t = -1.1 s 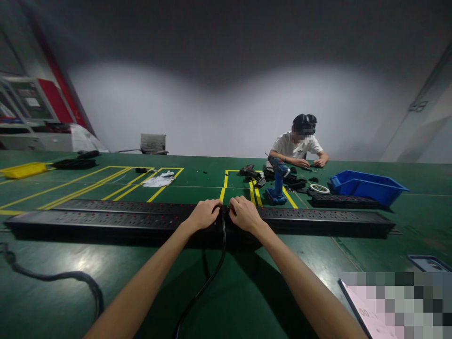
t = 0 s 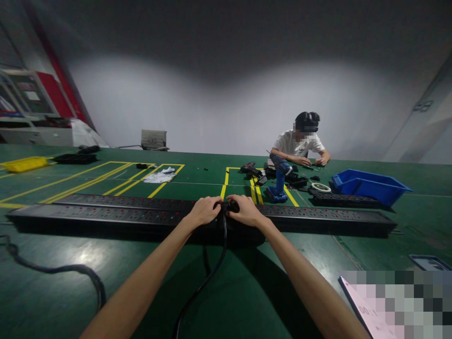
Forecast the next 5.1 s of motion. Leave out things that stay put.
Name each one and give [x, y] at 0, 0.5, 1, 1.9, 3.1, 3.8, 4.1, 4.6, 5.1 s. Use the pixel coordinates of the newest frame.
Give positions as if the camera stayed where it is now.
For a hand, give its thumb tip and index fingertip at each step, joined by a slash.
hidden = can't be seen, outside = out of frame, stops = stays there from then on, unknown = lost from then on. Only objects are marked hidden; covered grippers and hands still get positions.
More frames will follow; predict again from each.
right hand: [229, 213]/[227, 200] [222, 213]/[223, 201] [222, 210]/[224, 203] [226, 201]/[223, 203] [226, 209]/[223, 201] stops

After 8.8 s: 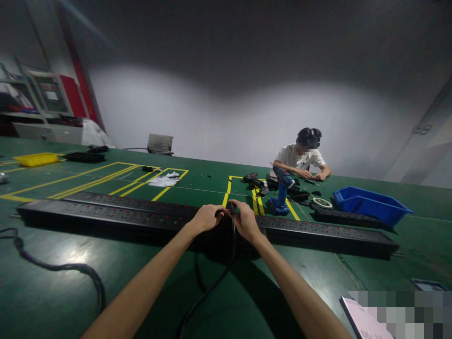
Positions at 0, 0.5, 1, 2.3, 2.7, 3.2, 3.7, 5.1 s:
black power plug with cord: [233, 209] [242, 204] [233, 224] [207, 253] stops
long black power strip: [282, 225] [282, 225] [282, 225] [281, 226] [279, 225] [275, 223] [273, 223] [277, 222]
left hand: [226, 213]/[226, 212] [224, 213]/[226, 212] [223, 213]/[227, 212] [227, 211]/[225, 210] [226, 210]/[221, 211] [220, 209]/[217, 211] [217, 209]/[215, 212] [215, 208]/[215, 211]
right hand: [234, 214]/[229, 202] [240, 208]/[237, 198] [245, 225]/[229, 215] [283, 210]/[288, 218] [280, 209]/[285, 218] [275, 208]/[280, 217] [272, 208]/[277, 217] [210, 252]/[208, 240]

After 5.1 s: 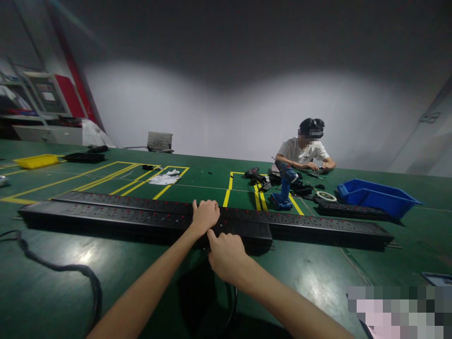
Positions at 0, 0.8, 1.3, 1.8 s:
black power plug with cord: [211, 252] [233, 208] [235, 200] [227, 199]
left hand: [217, 205]/[218, 208] [219, 206]/[222, 204] [233, 204]/[235, 206] [238, 208]/[240, 198]
right hand: [214, 250]/[211, 238] [236, 215]/[238, 204] [234, 206]/[236, 195] [239, 199]/[235, 190]

